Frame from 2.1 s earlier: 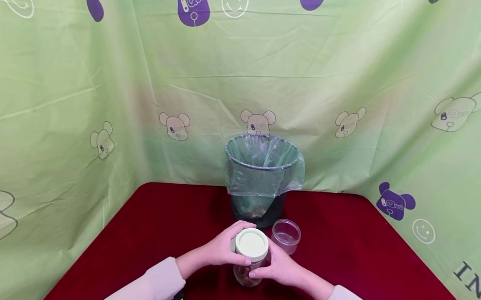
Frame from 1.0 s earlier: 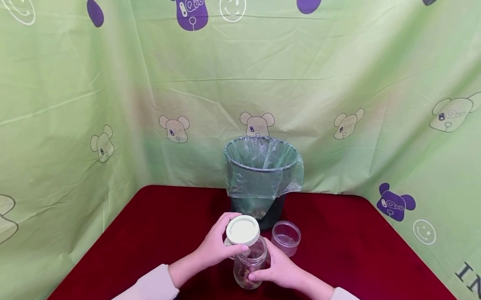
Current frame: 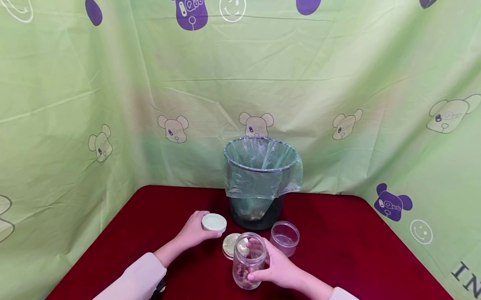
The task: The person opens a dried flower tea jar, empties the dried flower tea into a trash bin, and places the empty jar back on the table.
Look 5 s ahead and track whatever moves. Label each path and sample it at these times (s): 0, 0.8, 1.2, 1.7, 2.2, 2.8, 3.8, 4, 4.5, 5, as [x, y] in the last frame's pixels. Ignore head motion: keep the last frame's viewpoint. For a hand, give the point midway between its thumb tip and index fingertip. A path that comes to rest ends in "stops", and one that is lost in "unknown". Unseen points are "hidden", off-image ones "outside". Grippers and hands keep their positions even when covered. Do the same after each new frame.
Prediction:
clear glass jar: [249, 262] [249, 261] [249, 261] [249, 261] [249, 261] [248, 261] [249, 262] [251, 260] [269, 240] [298, 205]
pale green jar lid: [214, 223] [214, 230] [214, 232] stops
dried flower tea: [244, 275] [244, 275] [244, 275] [244, 275] [244, 275] [244, 275] [244, 275] [246, 274] [263, 256] [292, 220]
left hand: [219, 225] [218, 233] [217, 238] [216, 236] [220, 196] [227, 155] [236, 151] stops
right hand: [253, 259] [253, 258] [253, 258] [253, 258] [254, 258] [254, 258] [253, 258] [255, 257] [273, 236] [303, 200]

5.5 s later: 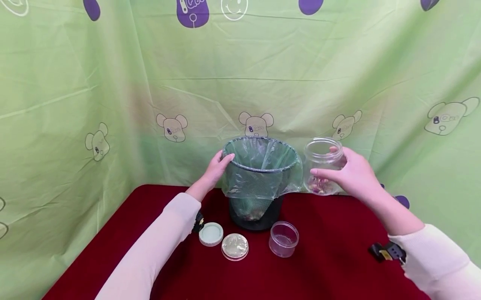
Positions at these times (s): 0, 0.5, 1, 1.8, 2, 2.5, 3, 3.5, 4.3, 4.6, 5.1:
clear glass jar: [323, 167] [321, 147] [314, 131] [300, 133] [300, 133] [301, 132] [298, 131] stops
dried flower tea: [319, 184] [323, 165] hidden hidden hidden hidden [276, 148] [254, 216] stops
right hand: [328, 162] [323, 145] [317, 133] [303, 131] [302, 130] [302, 127] [298, 129] [297, 130] [294, 130] stops

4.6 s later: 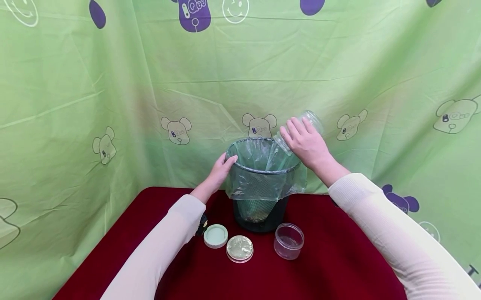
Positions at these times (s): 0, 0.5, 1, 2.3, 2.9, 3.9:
clear glass jar: [298, 133] [297, 133] [295, 133] [286, 133] stops
right hand: [295, 131] [293, 133] [291, 133] [281, 141] stops

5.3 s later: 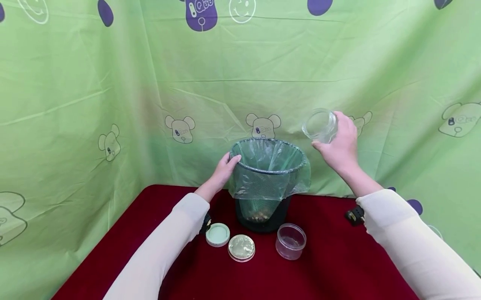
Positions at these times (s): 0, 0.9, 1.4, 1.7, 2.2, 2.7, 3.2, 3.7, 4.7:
clear glass jar: [322, 128] [322, 151] [315, 168] [306, 181] [287, 207] [275, 227] [269, 245] [265, 253] [264, 257]
right hand: [328, 127] [327, 142] [321, 160] [313, 174] [292, 202] [281, 224] [274, 241] [269, 250] [270, 253]

